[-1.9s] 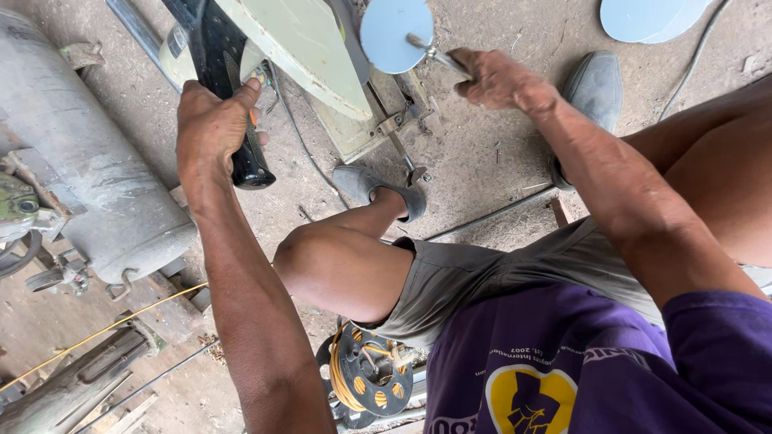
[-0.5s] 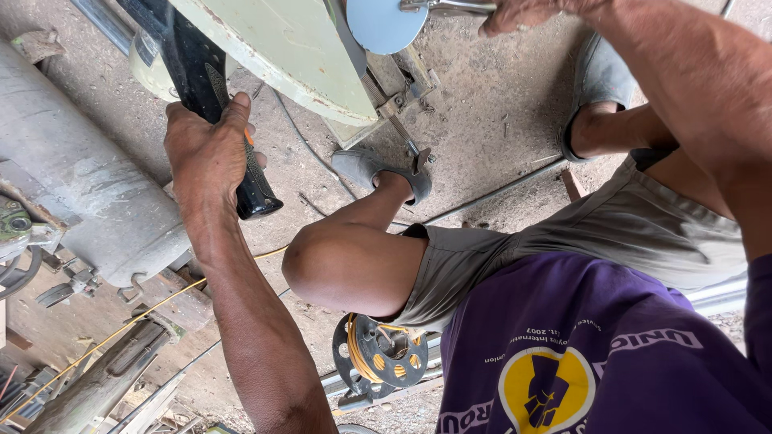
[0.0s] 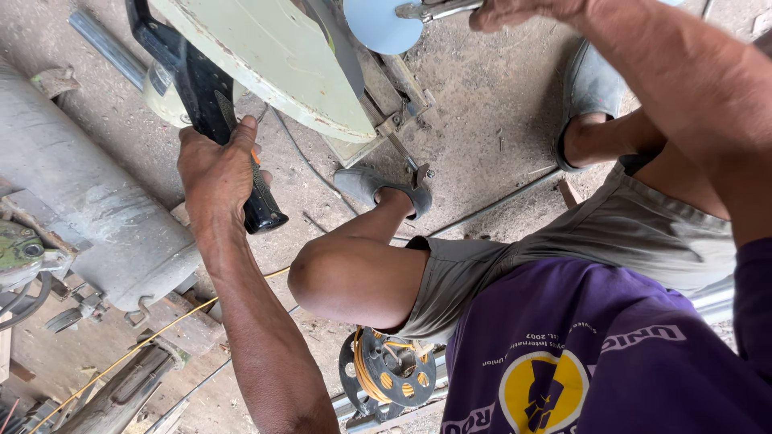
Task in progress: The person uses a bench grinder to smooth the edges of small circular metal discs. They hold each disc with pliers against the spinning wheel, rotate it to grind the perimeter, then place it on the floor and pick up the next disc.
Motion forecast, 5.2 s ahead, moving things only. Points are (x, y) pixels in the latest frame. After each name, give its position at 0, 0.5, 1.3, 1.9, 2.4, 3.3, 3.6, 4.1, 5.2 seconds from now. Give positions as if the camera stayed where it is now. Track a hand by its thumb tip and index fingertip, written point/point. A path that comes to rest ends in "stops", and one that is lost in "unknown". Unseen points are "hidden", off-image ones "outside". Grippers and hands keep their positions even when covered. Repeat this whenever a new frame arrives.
light blue metal disc: (384, 14) (381, 10) (373, 23) (386, 43) (374, 16) (368, 12) (370, 17) (369, 8) (374, 23)
steel locking pliers: (456, 7) (447, 10) (443, 10) (452, 17) (441, 20) (392, 78) (398, 81) (394, 65) (435, 59)
right hand: (498, 44)/(486, 23) (476, 33)/(459, 4) (445, 20)/(449, 16) (475, 34)/(474, 18) (454, 31)/(433, 13) (391, 105)/(403, 88) (395, 104)/(395, 99) (400, 102)/(404, 85) (438, 88)/(444, 80)

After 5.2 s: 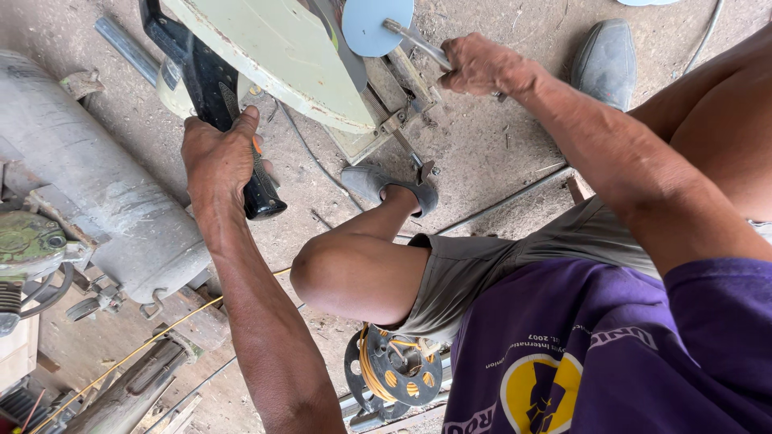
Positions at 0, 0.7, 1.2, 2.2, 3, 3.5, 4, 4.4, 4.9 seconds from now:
light blue metal disc: (378, 19) (383, 35) (384, 38) (402, 68) (387, 43) (408, 39) (400, 26) (404, 44) (382, 46)
steel locking pliers: (438, 54) (450, 23) (455, 21) (459, 67) (423, 87) (457, 110) (465, 102) (425, 106) (398, 105)
pale green chop saw with black handle: (275, 63) (277, 68) (278, 69) (278, 67) (274, 64) (273, 62) (261, 47) (269, 63) (272, 65)
right hand: (441, 83)/(448, 75) (469, 44)/(478, 45) (496, 34)/(502, 22) (495, 74)/(489, 45) (426, 86)/(427, 95) (446, 128)/(447, 122) (466, 124)/(456, 118) (413, 129)/(420, 101) (391, 128)/(403, 111)

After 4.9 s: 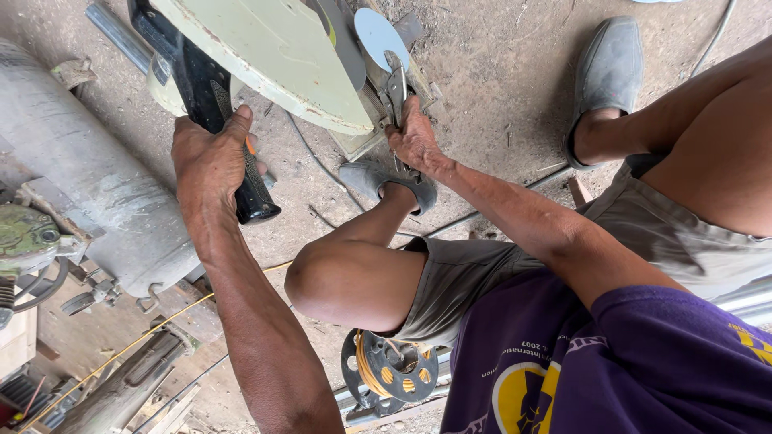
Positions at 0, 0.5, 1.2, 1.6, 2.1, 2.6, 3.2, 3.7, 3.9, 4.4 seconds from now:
light blue metal disc: (381, 41) (377, 48) (385, 77) (391, 30) (383, 62) outside outside (371, 8) (373, 11) (387, 23)
steel locking pliers: (397, 102) (396, 107) (446, 127) (435, 107) (446, 104) (451, 59) (402, 70) (407, 73) (418, 72) (462, 50)
pale green chop saw with black handle: (265, 63) (265, 65) (272, 68) (266, 69) (274, 75) (247, 40) (265, 65) stops
left hand: (246, 108)/(227, 119) (247, 110)/(227, 121) (245, 107)/(225, 117) (247, 106)/(225, 114) (246, 111)/(233, 129) (247, 107)/(246, 148) (247, 107)/(227, 120) stops
right hand: (390, 126)/(403, 108) (392, 131)/(400, 121) (442, 153)/(446, 138) (428, 136)/(423, 113) (460, 124)/(435, 109) (440, 86)/(452, 73) (394, 94)/(403, 87) (398, 99)/(403, 88) (410, 95)/(413, 81) (461, 82)/(460, 76)

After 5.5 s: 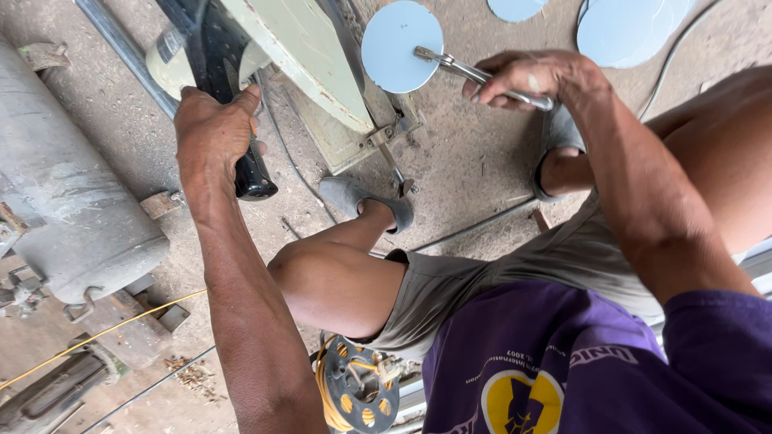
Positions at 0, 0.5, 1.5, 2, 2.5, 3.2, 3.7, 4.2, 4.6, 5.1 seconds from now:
light blue metal disc: (402, 47) (405, 10) outside (375, 25) (379, 24) (405, 22) (381, 11) (381, 32) (412, 30) outside
steel locking pliers: (480, 76) (502, 68) (472, 64) (431, 70) (444, 51) (454, 50) (421, 58) (436, 64) (485, 75) (460, 70)
pale green chop saw with black handle: (289, 60) (273, 51) (281, 47) (278, 42) (262, 9) (269, 34) (276, 43) (268, 11) (267, 6) (255, 5)
left hand: (255, 86)/(230, 97) (255, 85)/(231, 102) (256, 87)/(239, 102) (256, 89)/(235, 102) (254, 93)/(242, 120) (255, 85)/(249, 134) (257, 89)/(232, 100) (253, 89)/(243, 110) (249, 88)/(240, 117) (251, 88)/(248, 132)
right hand: (477, 101)/(469, 100) (507, 108)/(476, 84) (461, 99)/(459, 84) (420, 92)/(424, 88) (439, 76)/(448, 78) (465, 74)/(467, 39) (432, 84)/(427, 49) (449, 87)/(438, 60) (486, 109)/(463, 77) (442, 92)/(438, 88)

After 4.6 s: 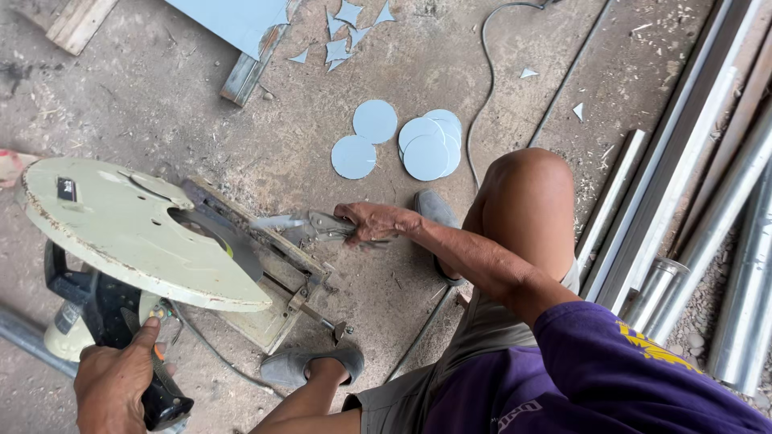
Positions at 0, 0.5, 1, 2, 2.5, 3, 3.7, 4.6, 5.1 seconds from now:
light blue metal disc: (276, 222) (287, 185) (265, 210) (273, 259) (276, 224) (268, 259) (271, 241) (313, 177) (307, 186)
steel locking pliers: (343, 227) (334, 226) (309, 253) (335, 274) (331, 255) (328, 267) (311, 260) (354, 233) (365, 243)
pale green chop saw with black handle: (157, 251) (144, 257) (165, 274) (158, 264) (165, 270) (175, 277) (146, 255) stops
left hand: (154, 319)/(151, 347) (154, 318)/(159, 357) (157, 317)/(137, 338) (158, 319)/(137, 339) (156, 316)/(138, 337) (158, 316)/(138, 336) (157, 320)/(156, 356) (157, 315)/(161, 355) (156, 316)/(134, 342)
right hand: (354, 248)/(330, 233) (327, 246)/(325, 243) (307, 276)/(301, 265) (337, 290)/(325, 297) (330, 275)/(335, 253) (337, 286)/(327, 270) (327, 275)/(319, 260) (342, 238)/(341, 225) (366, 252)/(358, 253)

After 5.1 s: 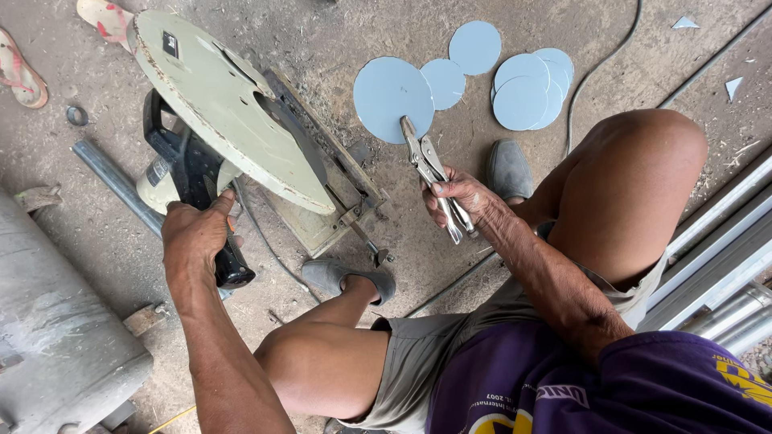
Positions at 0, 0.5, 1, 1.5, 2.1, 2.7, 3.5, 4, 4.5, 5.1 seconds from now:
light blue metal disc: (393, 100) (356, 137) (332, 159) (337, 172) (332, 165) (390, 107) (399, 184) (391, 203) (394, 229) (402, 121)
steel locking pliers: (435, 177) (389, 186) (358, 205) (392, 213) (382, 208) (475, 178) (481, 222) (467, 201) (468, 213) (441, 188)
pale green chop saw with black handle: (232, 135) (246, 156) (244, 152) (253, 160) (250, 175) (229, 161) (245, 207) (245, 207) (245, 207) (265, 182)
left hand: (230, 193)/(208, 211) (231, 194)/(222, 211) (230, 196)/(212, 209) (231, 189)/(215, 203) (232, 194)/(222, 206) (206, 180)/(193, 206) (362, 183)/(357, 172) (327, 199)/(343, 178) (363, 209)/(359, 193) (217, 191)/(187, 201)
right hand: (434, 187)/(426, 186) (387, 206)/(377, 178) (348, 202)/(347, 193) (389, 230)/(387, 223) (371, 223)/(375, 221) (463, 211)/(462, 184) (472, 253)/(471, 228) (460, 229)/(473, 199) (475, 221)/(470, 202) (423, 193)/(416, 182)

